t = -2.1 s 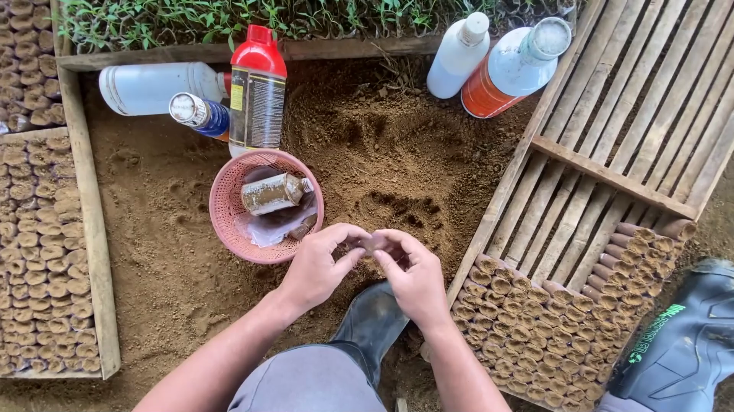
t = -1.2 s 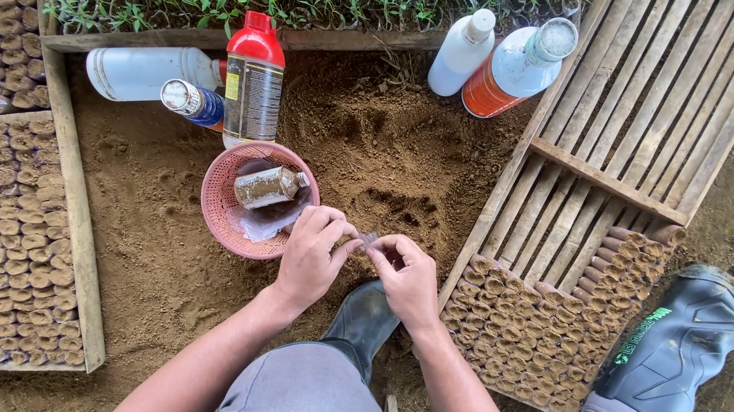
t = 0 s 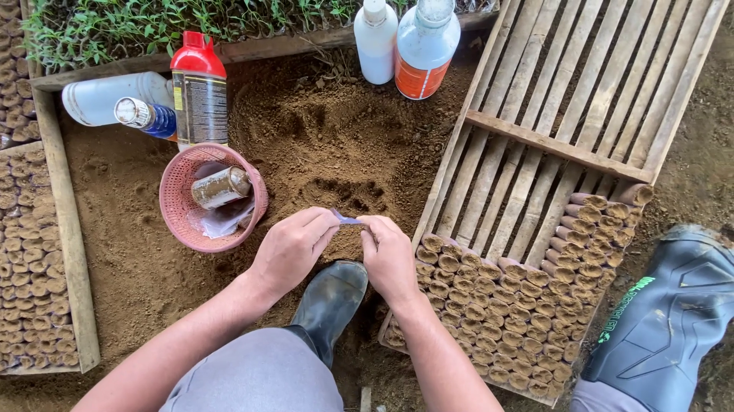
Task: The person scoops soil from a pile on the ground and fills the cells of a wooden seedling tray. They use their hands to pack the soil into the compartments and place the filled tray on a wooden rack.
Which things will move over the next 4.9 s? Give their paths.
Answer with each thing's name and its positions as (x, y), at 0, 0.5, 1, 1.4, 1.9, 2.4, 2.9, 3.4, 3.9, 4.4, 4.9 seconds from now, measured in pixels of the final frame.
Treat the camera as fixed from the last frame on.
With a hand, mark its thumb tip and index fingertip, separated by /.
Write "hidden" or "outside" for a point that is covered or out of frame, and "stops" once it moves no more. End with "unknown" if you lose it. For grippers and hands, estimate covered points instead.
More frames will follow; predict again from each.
small plastic seedling bag: (347, 220) (356, 208) (343, 192) (345, 192) (343, 193) (343, 193) (344, 204) (341, 205) (324, 208) stops
left hand: (336, 225)/(337, 226) (346, 216)/(353, 215) (335, 214)/(345, 198) (333, 220)/(347, 199) (340, 225)/(355, 213) (334, 225)/(352, 211) (326, 228)/(349, 213) (322, 230)/(347, 217) (309, 232)/(328, 217) (314, 239)/(336, 227) (298, 190)/(327, 184)
right hand: (364, 233)/(356, 221) (356, 237)/(355, 229) (361, 216)/(363, 193) (353, 226)/(351, 215) (356, 206)/(346, 191) (365, 207)/(363, 181) (362, 215)/(356, 209) (347, 206)/(335, 194) (352, 231)/(347, 224) (334, 219)/(330, 201) (331, 211)/(321, 197)

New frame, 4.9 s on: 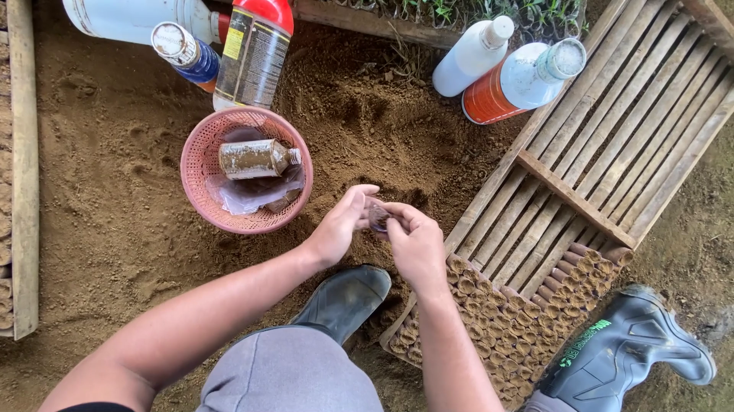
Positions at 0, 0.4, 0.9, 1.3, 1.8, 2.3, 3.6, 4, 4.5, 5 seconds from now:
small plastic seedling bag: (377, 216) (369, 223) (375, 223) (376, 227) (376, 229) (368, 228) (348, 215) (357, 217) (360, 224) (362, 230)
left hand: (359, 192)/(380, 189) (353, 187)/(390, 211) (369, 192)/(394, 219) (374, 196)/(395, 225) (374, 197)/(397, 229) (366, 197)/(390, 225) (345, 221)/(364, 202) (356, 231)/(382, 203) (356, 243)/(383, 209) (365, 248)/(386, 221)
right hand: (391, 223)/(381, 204) (381, 219)/(380, 215) (388, 224)/(385, 214) (377, 226)/(385, 218) (374, 230)/(386, 221) (368, 223)/(378, 219) (366, 235)/(366, 225) (375, 234)/(362, 219) (382, 231)/(366, 219) (383, 244)/(375, 243)

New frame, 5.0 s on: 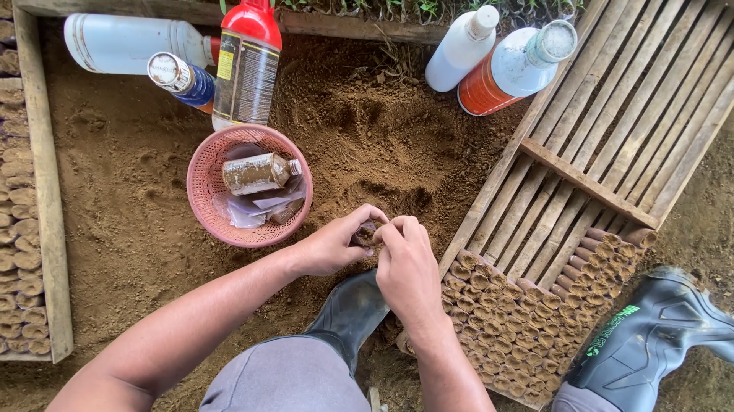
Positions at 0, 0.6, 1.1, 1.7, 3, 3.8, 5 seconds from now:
small plastic seedling bag: (366, 233) (372, 240) (374, 226) (369, 212) (372, 226) (370, 233) (375, 235)
left hand: (370, 251)/(389, 223) (382, 262)/(389, 228) (383, 236)/(393, 222) (375, 222)/(388, 197) (374, 238)/(395, 216) (382, 248)/(395, 231) (384, 247)/(397, 225)
right hand: (388, 245)/(379, 246) (376, 237)/(382, 233) (387, 213)/(392, 220) (388, 242)/(383, 237) (380, 230)/(388, 227) (367, 233)/(391, 207) (373, 231)/(388, 196)

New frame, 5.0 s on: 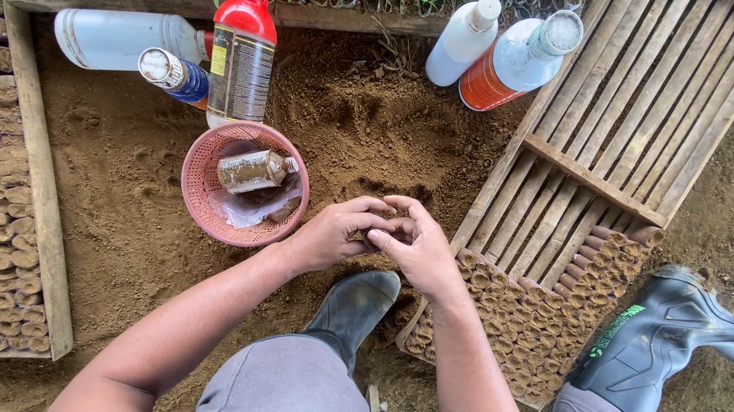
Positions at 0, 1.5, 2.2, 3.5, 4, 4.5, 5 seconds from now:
small plastic seedling bag: (372, 237) (364, 211) (367, 224) (373, 224) (374, 231) (362, 216) (359, 215)
left hand: (382, 249)/(395, 226) (371, 223)/(376, 194) (383, 237)/(389, 206) (379, 235)/(392, 213) (385, 245)/(395, 223) (375, 234)/(380, 205) (364, 225)/(377, 203)
right hand: (370, 233)/(386, 196) (399, 226)/(389, 219) (398, 223)/(385, 216) (389, 225)/(384, 204) (373, 229)/(386, 198) (377, 225)/(375, 217) (394, 234)/(382, 228)

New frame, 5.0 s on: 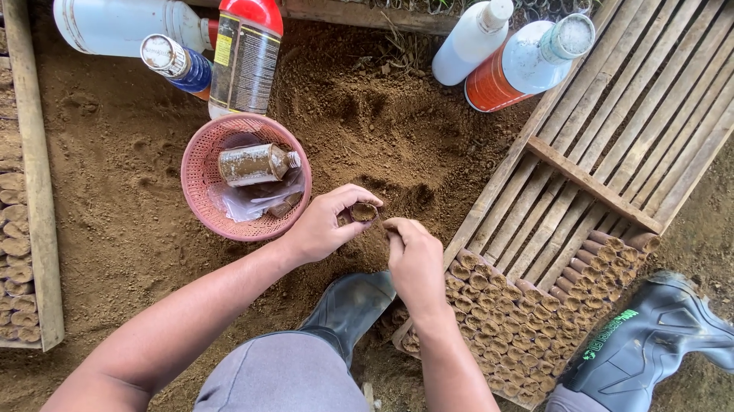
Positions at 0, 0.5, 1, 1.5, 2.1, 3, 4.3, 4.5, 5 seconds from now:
small plastic seedling bag: (361, 213) (373, 225) (374, 228) (373, 230) (375, 230) (373, 233) (368, 231) (355, 211) (357, 210)
left hand: (367, 223)/(381, 202) (381, 235)/(395, 213) (384, 239)/(396, 218) (385, 240)/(394, 222) (381, 243)/(389, 219) (383, 244)/(394, 223) (377, 241)/(380, 224) (364, 225)/(370, 199) (358, 210)/(374, 196)
right hand: (395, 233)/(384, 227) (386, 221)/(400, 200) (382, 220)/(397, 194) (379, 222)/(396, 191) (369, 233)/(390, 192) (370, 230)/(390, 190) (385, 219)/(387, 195) (378, 232)/(369, 226) (379, 241)/(371, 234)

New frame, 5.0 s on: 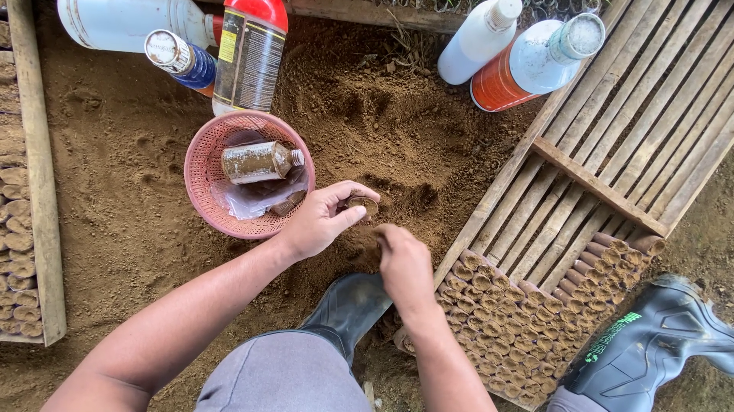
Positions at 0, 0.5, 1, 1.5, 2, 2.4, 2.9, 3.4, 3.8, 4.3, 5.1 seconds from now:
small plastic seedling bag: (361, 209) (375, 224) (377, 225) (379, 230) (379, 232) (378, 231) (379, 235) (380, 236) (375, 232) (368, 229) (367, 231)
left hand: (362, 209)/(378, 196) (381, 233)/(396, 213) (380, 233)/(396, 215) (381, 242)/(400, 218) (384, 244)/(399, 223) (381, 240)/(391, 224) (383, 249)/(395, 225) (387, 248)/(396, 227) (380, 242)/(386, 225) (375, 240)/(380, 221) (381, 240)/(386, 223)
right hand: (382, 241)/(374, 234) (387, 221)/(403, 197) (392, 223)/(409, 198) (366, 231)/(390, 191) (373, 228)/(397, 189) (373, 230)/(395, 192) (367, 237)/(391, 191) (366, 236)/(389, 190) (388, 226)/(393, 199) (376, 231)/(388, 200) (366, 223)/(383, 186)

